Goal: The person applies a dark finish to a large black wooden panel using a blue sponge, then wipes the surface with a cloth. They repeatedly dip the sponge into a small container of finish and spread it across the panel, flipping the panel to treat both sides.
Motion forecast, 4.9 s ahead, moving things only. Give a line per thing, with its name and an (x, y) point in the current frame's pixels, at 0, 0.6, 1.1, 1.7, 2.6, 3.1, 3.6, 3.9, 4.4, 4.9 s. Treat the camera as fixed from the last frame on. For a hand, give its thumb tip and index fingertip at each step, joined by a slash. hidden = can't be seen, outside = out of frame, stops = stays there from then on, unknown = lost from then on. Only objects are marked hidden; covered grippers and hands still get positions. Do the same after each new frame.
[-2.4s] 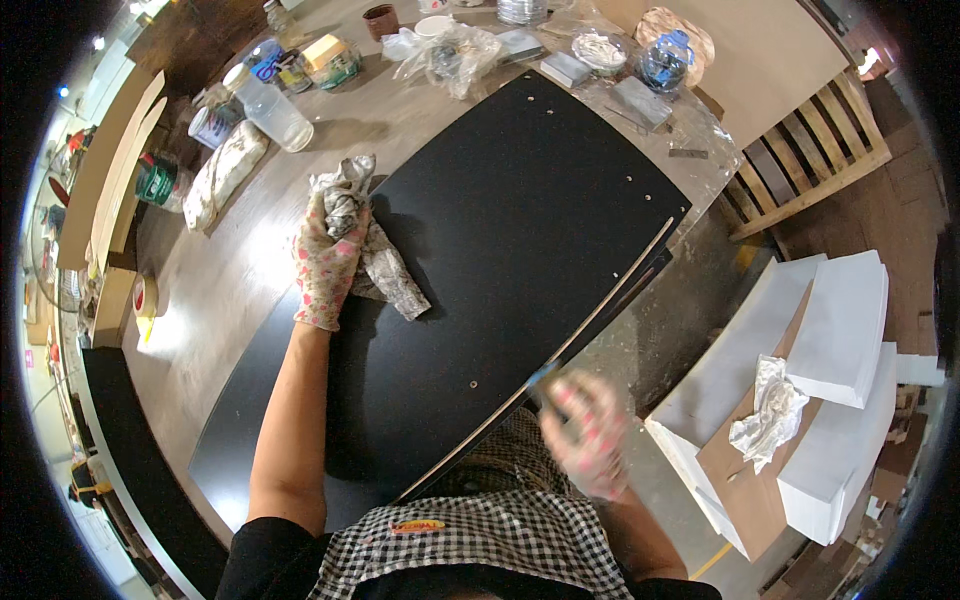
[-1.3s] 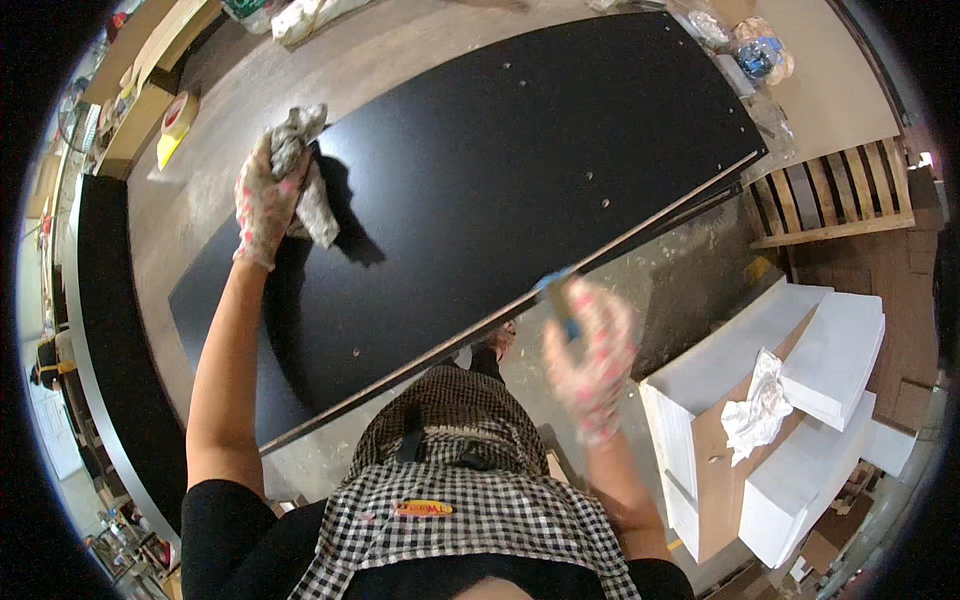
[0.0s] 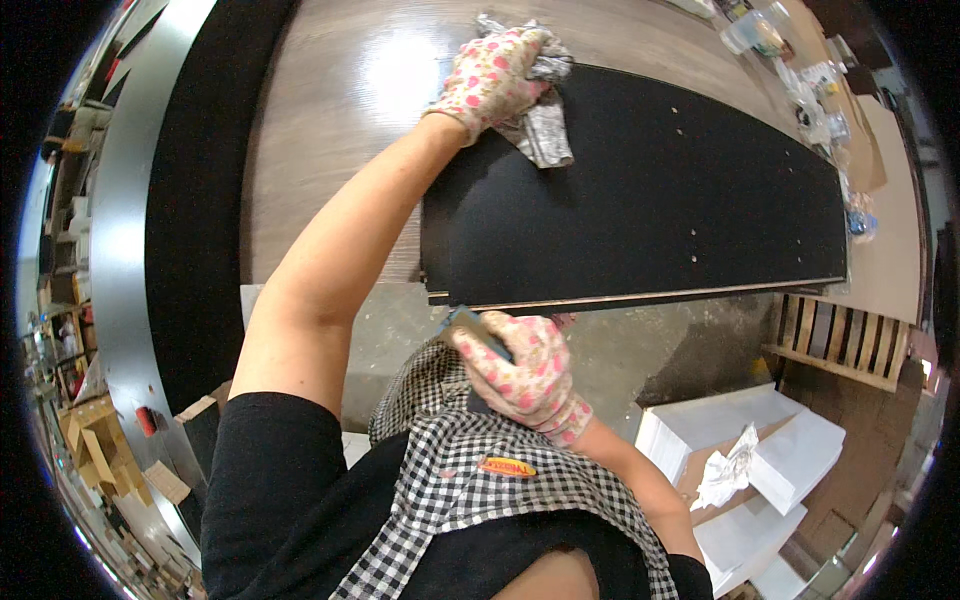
blue and black sponge applicator: (471, 330) (696, 283) (823, 285) (839, 288) (761, 302) (541, 305) (759, 125) (804, 163) (803, 167) (740, 117)
stained grey-white cloth: (540, 93) (507, 81) (668, 109) (667, 99) (679, 133) (411, 398) (509, 311) (708, 220) (829, 221) (608, 207)
left hand: (538, 80)/(538, 38) (508, 75)/(514, 38) (671, 100)/(676, 74) (672, 104)/(665, 76) (670, 121)/(661, 86) (370, 423)/(348, 413) (525, 326)/(482, 288) (724, 309)/(753, 262) (828, 279)/(828, 277) (633, 253)/(624, 214)
right hand: (463, 362)/(449, 342) (693, 308)/(716, 285) (815, 289)/(831, 281) (834, 293)/(842, 282) (756, 314)/(767, 288) (547, 327)/(546, 306) (766, 127)/(757, 114) (813, 160)/(797, 150) (813, 167)/(796, 155) (747, 127)/(743, 109)

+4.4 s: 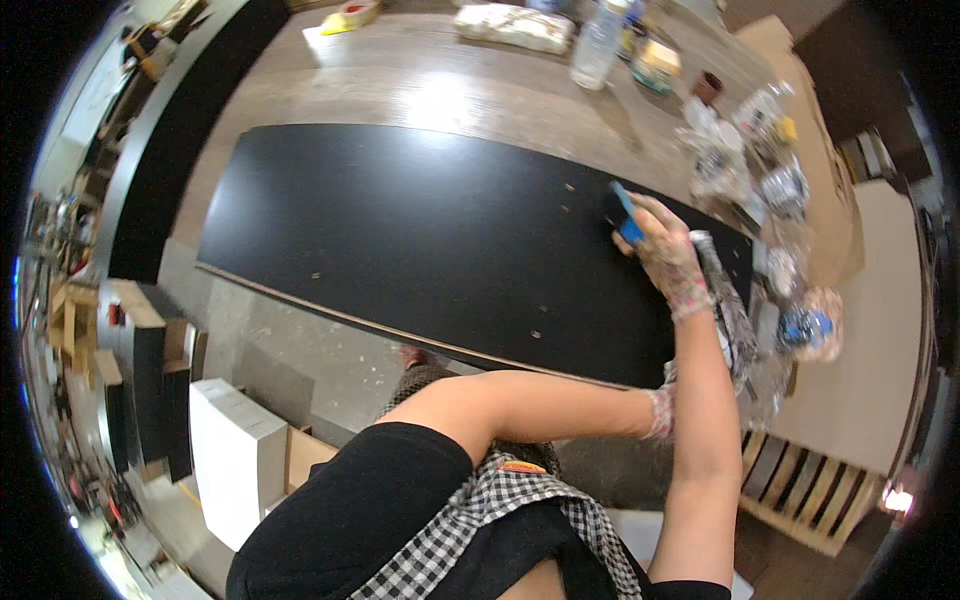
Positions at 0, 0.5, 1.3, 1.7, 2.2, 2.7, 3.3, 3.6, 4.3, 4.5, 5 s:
blue and black sponge applicator: (624, 213) (487, 146) (347, 122) (344, 130) (458, 138) (500, 163) (679, 213) (674, 229) (524, 160) (611, 170) (569, 158)
stained grey-white cloth: (726, 315) (273, 227) (301, 216) (307, 226) (311, 231) (338, 235) (399, 208) (391, 202) (393, 208) (396, 218) (399, 223)
left hand: (698, 399)/(711, 399) (286, 265)/(283, 234) (289, 286)/(302, 227) (278, 307)/(301, 235) (277, 303)/(303, 254) (302, 294)/(329, 263) (375, 243)/(386, 210) (363, 218)/(368, 194) (364, 219)/(366, 188) (368, 222)/(367, 195) (371, 232)/(378, 204)
right hand: (638, 209)/(621, 199) (495, 156)/(492, 135) (346, 132)/(343, 116) (343, 142)/(342, 121) (449, 151)/(451, 125) (509, 179)/(512, 157) (678, 216)/(684, 204) (686, 244)/(693, 229) (536, 180)/(542, 170) (611, 184)/(616, 166) (559, 165)/(561, 148)

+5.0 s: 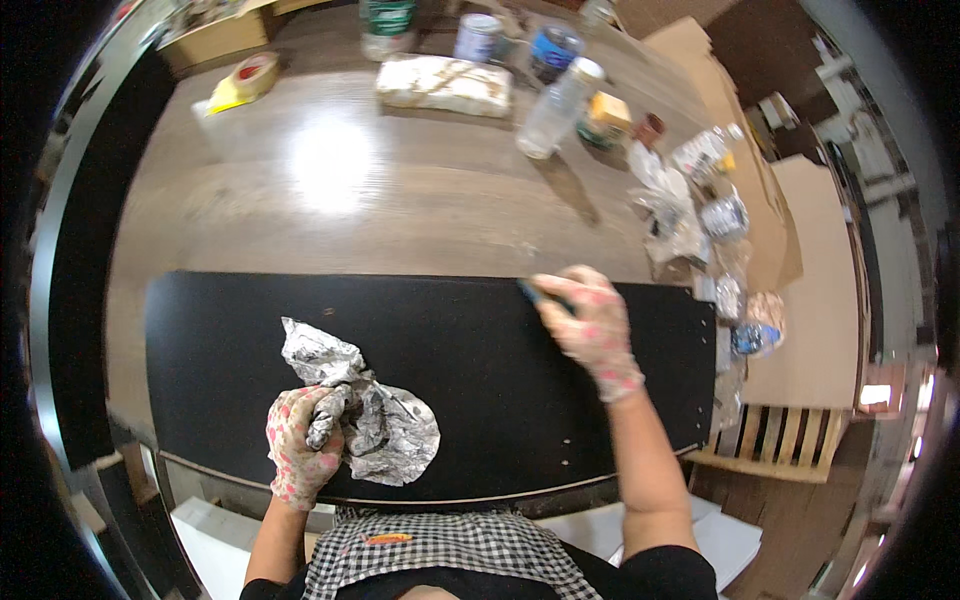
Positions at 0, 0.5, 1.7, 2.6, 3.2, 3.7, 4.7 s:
blue and black sponge applicator: (537, 292) (296, 247) (730, 313) (681, 358) (478, 297) (882, 352) (711, 433)
stained grey-white cloth: (360, 405) (364, 400) (454, 419) (456, 365) (339, 478) (400, 487) (328, 240)
large black wooden panel: (458, 382) (458, 382) (458, 382) (458, 382) (396, 382) (489, 425) (474, 370)
left hand: (332, 422)/(329, 393) (359, 433)/(346, 395) (448, 431)/(444, 407) (437, 391)/(440, 354) (397, 529)/(381, 495) (422, 562)/(461, 530) (422, 263)/(409, 247)
right hand: (527, 302)/(525, 280) (301, 254)/(292, 239) (730, 318)/(729, 302) (687, 367)/(692, 337) (482, 304)/(488, 259) (877, 377)/(893, 339) (717, 439)/(724, 425)

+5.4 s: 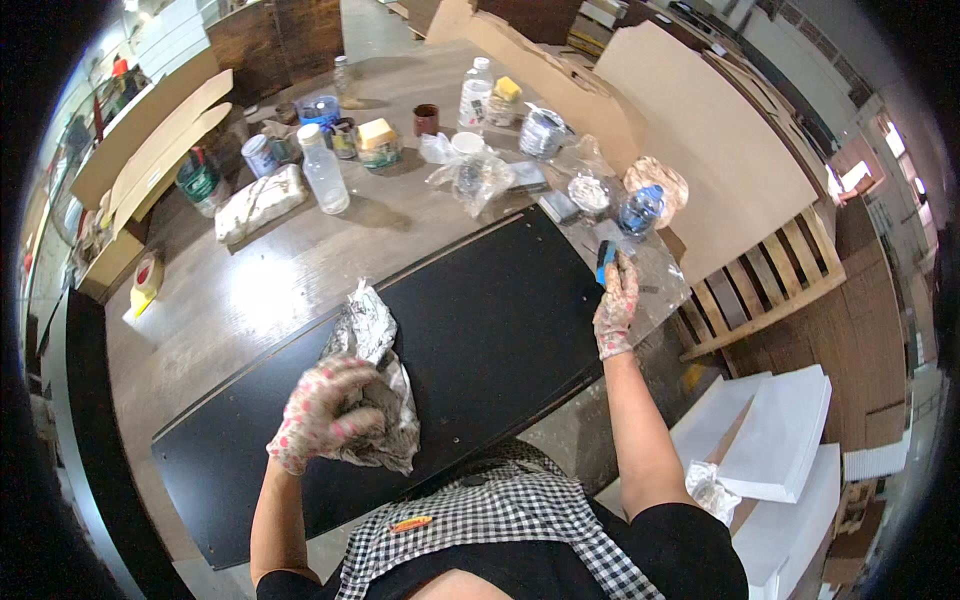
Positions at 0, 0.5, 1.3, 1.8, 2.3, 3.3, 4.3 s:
blue and black sponge applicator: (605, 262) (586, 266) (620, 252) (616, 242) (614, 250) (598, 258) (602, 217)
stained grey-white cloth: (375, 375) (458, 337) stops
left hand: (376, 419)/(369, 366) (506, 310)/(484, 264) (627, 268)/(610, 236) (611, 250)/(601, 236) (607, 251)/(596, 226) (601, 274)/(590, 241) (603, 224)/(590, 209)
right hand: (611, 264)/(617, 249) (607, 268)/(595, 249) (631, 269)/(613, 242) (631, 237)/(619, 220) (621, 253)/(618, 225) (675, 202)/(678, 182) (664, 234)/(664, 208)

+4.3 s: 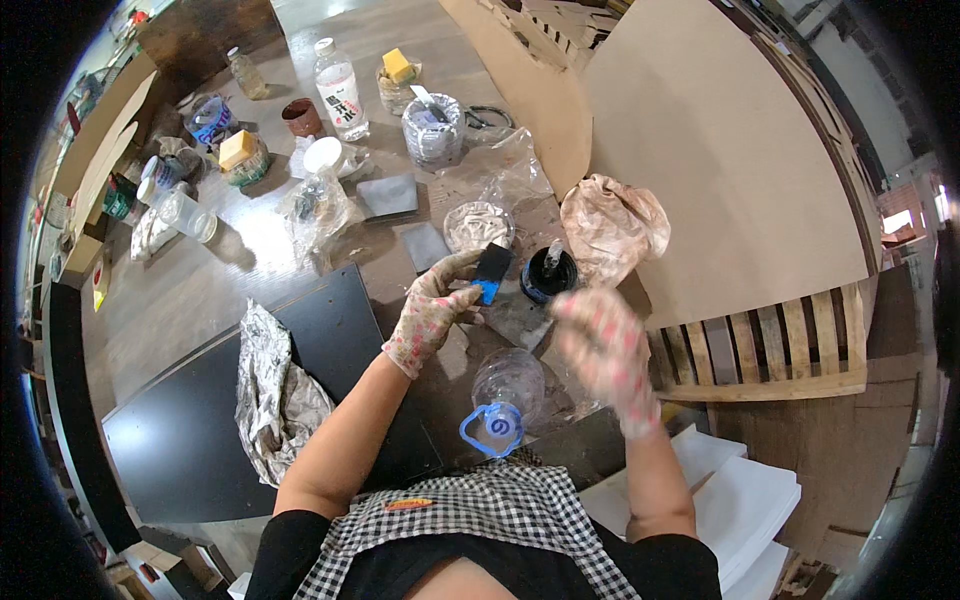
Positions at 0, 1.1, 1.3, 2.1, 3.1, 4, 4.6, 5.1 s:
small metal spatula: (554, 255) (561, 272) (555, 271) (553, 285) (543, 288) (557, 274) (557, 279) (563, 291)
left hand: (479, 288)/(478, 255) (488, 303)/(481, 263) (491, 302)/(486, 268) (495, 302)/(489, 271) (489, 294)/(482, 266) (491, 294)/(483, 264) (480, 283)/(472, 253) (486, 294)/(476, 256)
right hand: (549, 343)/(558, 301) (566, 274)/(560, 261) (566, 276)/(559, 265) (569, 285)/(558, 270) (564, 292)/(551, 279) (568, 278)/(555, 260) (573, 277)/(560, 253) (574, 294)/(571, 277)

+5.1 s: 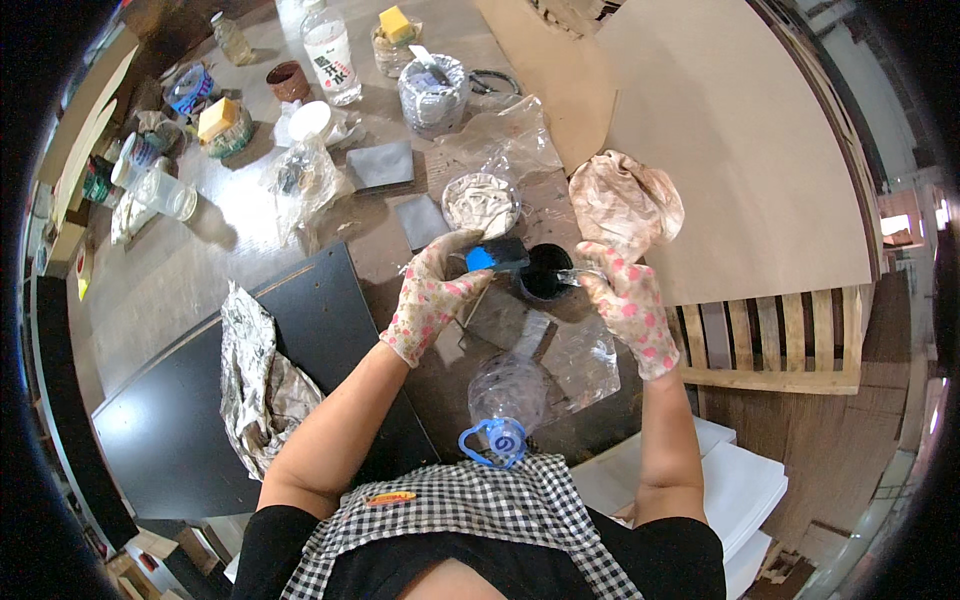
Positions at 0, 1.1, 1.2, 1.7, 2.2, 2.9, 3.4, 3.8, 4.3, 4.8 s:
blue and black sponge applicator: (497, 256) (515, 275) (515, 276) (512, 274) (516, 277) (508, 271) (512, 264) (486, 234) (470, 219) (481, 220)
clear plastic bottle top with blue cap and handle: (504, 406) (504, 406) (504, 406) (504, 406) (504, 406) (504, 406) (504, 406) (504, 406) (625, 309) (550, 265)
small metal spatula: (571, 276) (582, 293) (573, 294) (563, 301) (584, 297) (544, 293) (591, 290) (570, 294) hidden hidden
left hand: (486, 274)/(476, 233) (500, 298)/(503, 253) (501, 299)/(504, 255) (496, 294)/(496, 249) (503, 299)/(502, 254) (502, 296)/(490, 258) (499, 292)/(489, 251) (473, 262)/(463, 226) (460, 241)/(446, 215) (472, 244)/(462, 215)
right hand: (582, 279)/(580, 260) (605, 295)/(592, 285) (599, 299)/(585, 291) (587, 306)/(572, 299) (602, 300)/(591, 291) (577, 301)/(568, 287) (605, 295)/(609, 277) (520, 429)/(533, 386) (660, 337)/(697, 291) (582, 269)/(598, 227)

